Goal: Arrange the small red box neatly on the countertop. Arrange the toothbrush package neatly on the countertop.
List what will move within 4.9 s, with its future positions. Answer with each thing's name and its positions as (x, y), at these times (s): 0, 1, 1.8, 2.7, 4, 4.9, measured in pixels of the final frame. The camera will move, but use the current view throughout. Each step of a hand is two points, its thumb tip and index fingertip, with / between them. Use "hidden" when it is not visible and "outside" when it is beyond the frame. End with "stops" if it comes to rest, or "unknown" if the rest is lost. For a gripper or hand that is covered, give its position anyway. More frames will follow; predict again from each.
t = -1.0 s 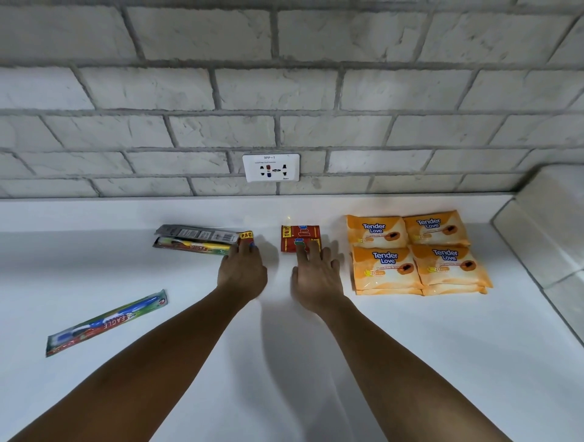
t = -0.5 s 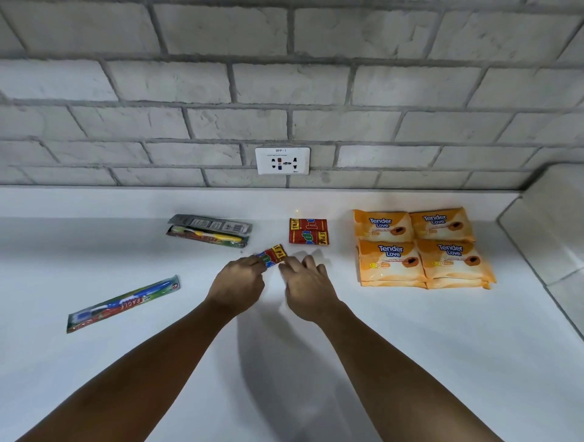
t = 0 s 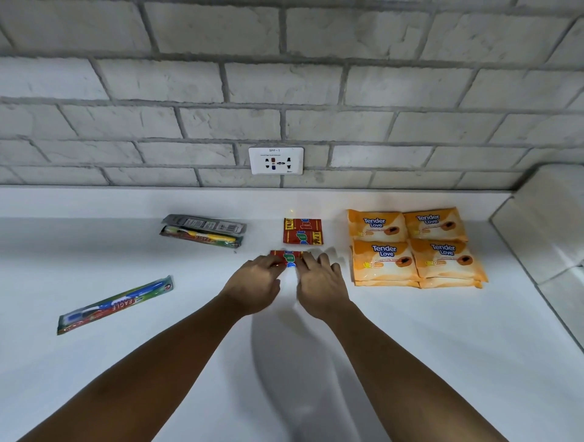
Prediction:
small red box: (288, 259) (303, 252) stops
yellow toothbrush package: (201, 237) (201, 237) (194, 237) (199, 254) (207, 254) (207, 258)
left hand: (276, 277)/(283, 263) (259, 277)/(254, 257) (182, 259)/(179, 235) (182, 243)/(185, 229) (196, 250)/(194, 241) (182, 266)/(187, 250)
right hand: (302, 282)/(299, 258) (303, 281)/(309, 251) (214, 260)/(215, 238) (221, 249)/(225, 239) (215, 251)/(226, 241) (229, 267)/(229, 250)

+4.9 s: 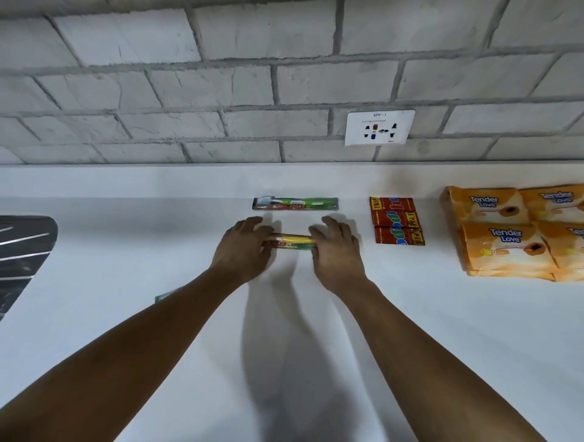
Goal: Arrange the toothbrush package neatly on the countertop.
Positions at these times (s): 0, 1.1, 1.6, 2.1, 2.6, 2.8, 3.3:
yellow toothbrush package: (292, 242) (295, 216) stops
blue toothbrush package: (169, 295) hidden (220, 280) (219, 280) (281, 253) (292, 240) (293, 230)
left hand: (268, 250)/(269, 233) (291, 238)/(280, 216) (234, 278)/(217, 254) (221, 316)/(205, 292) (283, 287)/(264, 263) (291, 270)/(276, 244) (292, 256)/(277, 232)
right hand: (317, 251)/(315, 233) (314, 240)/(323, 221) (250, 273)/(255, 240) (241, 314)/(248, 282) (301, 283)/(312, 254) (311, 269)/(322, 241) (311, 260)/(324, 231)

